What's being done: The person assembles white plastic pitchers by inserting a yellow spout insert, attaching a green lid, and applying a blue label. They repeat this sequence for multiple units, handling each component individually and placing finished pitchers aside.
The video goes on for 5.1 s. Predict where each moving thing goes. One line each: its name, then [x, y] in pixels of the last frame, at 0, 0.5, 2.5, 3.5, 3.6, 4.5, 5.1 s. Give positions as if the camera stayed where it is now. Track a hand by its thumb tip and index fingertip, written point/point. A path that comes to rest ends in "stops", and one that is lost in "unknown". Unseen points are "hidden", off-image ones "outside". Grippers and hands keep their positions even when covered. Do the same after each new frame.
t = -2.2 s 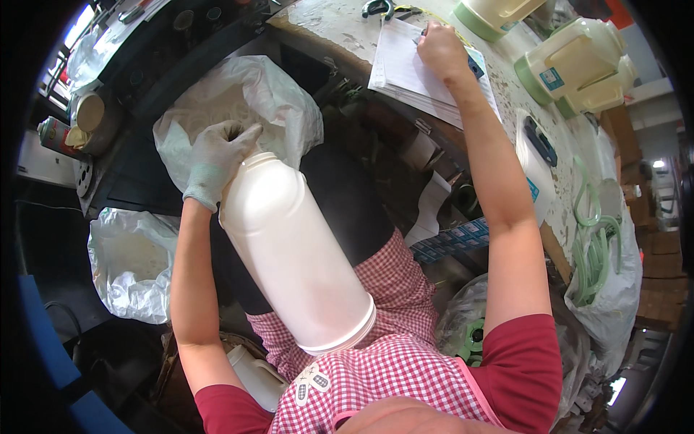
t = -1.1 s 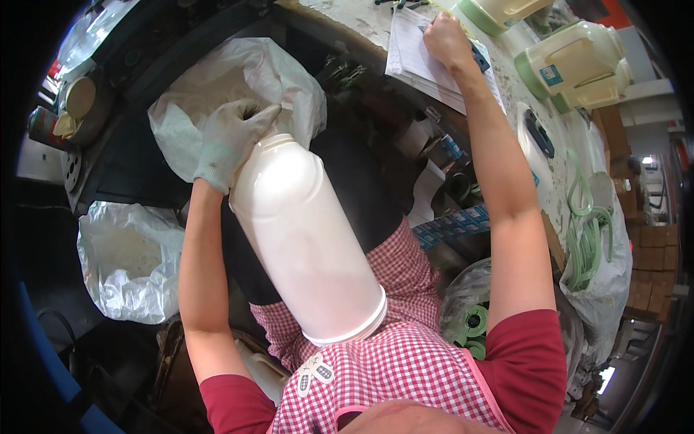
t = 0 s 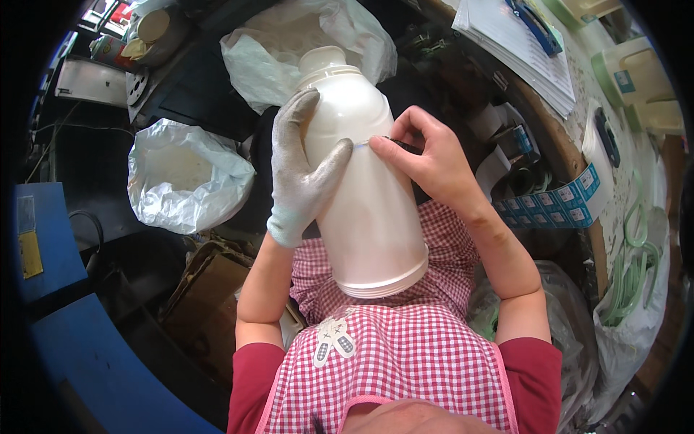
white plastic pitcher: [363, 182] [355, 182] [376, 99] [438, 127] [328, 98] [429, 177] [407, 208]
round green screw-on lid: hidden hidden hidden hidden hidden [625, 158] outside
left hand: [338, 146]/[314, 97] [294, 90]/[277, 62] unknown
right hand: [374, 146]/[402, 137] [516, 47]/[532, 44] outside [583, 203]/[600, 191] [535, 246]/[545, 227] [633, 254]/[653, 210] [553, 21]/outside

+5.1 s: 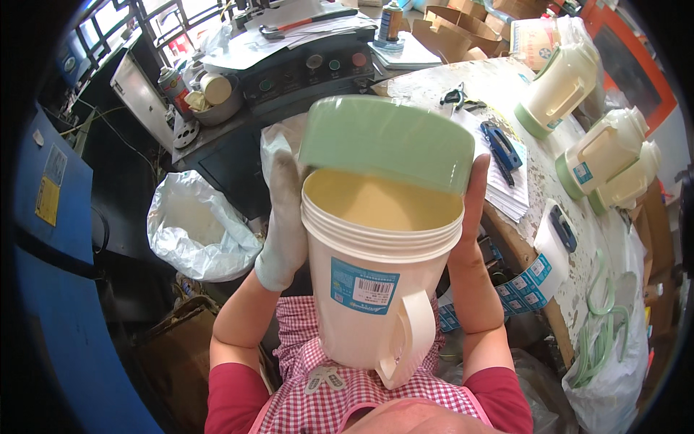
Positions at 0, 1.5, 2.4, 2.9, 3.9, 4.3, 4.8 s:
white plastic pitcher: [377, 277] [383, 284] [310, 241] [340, 248] [337, 300] [392, 302] [393, 302]
round green screw-on lid: [388, 143] [408, 190] [388, 156] hidden hidden hidden hidden
green plastic carrying handle: hidden hidden [601, 291] [584, 196] [385, 174] [386, 189] [379, 185]
left hand: [291, 169]/[328, 142] [381, 164]/[380, 147] [302, 244]/[300, 208] [309, 176]/[327, 168] [298, 228]/[308, 206] [326, 247]/[325, 209] [333, 212]/[347, 200]
right hand: [486, 154]/[422, 135] [393, 223]/[423, 172] [553, 221]/[584, 208] [600, 264]/[599, 250] [445, 195]/[395, 202] [455, 192]/[421, 204] [472, 194]/[429, 205]

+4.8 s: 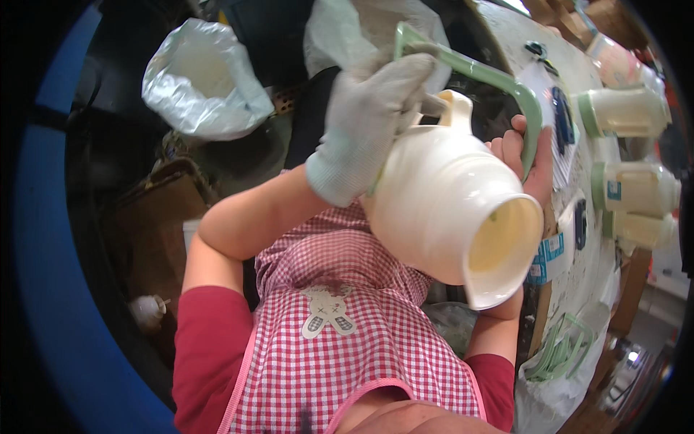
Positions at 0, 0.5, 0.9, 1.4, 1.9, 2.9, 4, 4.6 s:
white plastic pitcher: [450, 206] [565, 109] [606, 267] hidden hidden [622, 261] stops
round green screw-on lid: hidden hidden [588, 265] hidden hidden [624, 243] stops
green plastic carrying handle: [477, 71] [531, 157] hidden hidden hidden hidden hidden hidden
white plastic pitcher: [212, 261] [212, 261] [212, 261] [212, 261] [212, 261] [212, 261] [382, 131] [363, 140]
blue barcode label: [555, 243] [555, 243] [555, 243] [554, 241] [560, 231] [506, 234] [446, 185] [404, 184]
right hand: [548, 134]/[512, 119] [614, 206]/[593, 194] [637, 288]/[639, 296] [549, 245]/[559, 241] [550, 239]/[559, 233] [516, 249]/[524, 244] [452, 185]/[451, 177] [408, 180]/[413, 175]

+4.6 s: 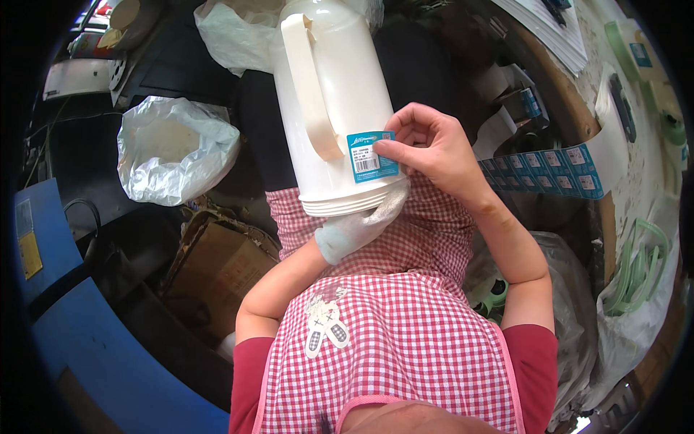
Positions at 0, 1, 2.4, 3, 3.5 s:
white plastic pitcher: [336, 109] [330, 108] [144, 193] [182, 187] [135, 240]
blue barcode label: [372, 155] [379, 180] hidden hidden hidden
translucent ring insert: hidden hidden [271, 24] [258, 179] hidden
left hand: [391, 204]/[397, 174] [362, 247]/[375, 228] [152, 214]/[101, 191] [290, 203]/[210, 142] [198, 287]/[118, 186]
right hand: [379, 145]/[387, 133] [287, 4]/[308, 12] [284, 12]/[286, 10] [286, 218]/[248, 201] [358, 183]/[272, 164]

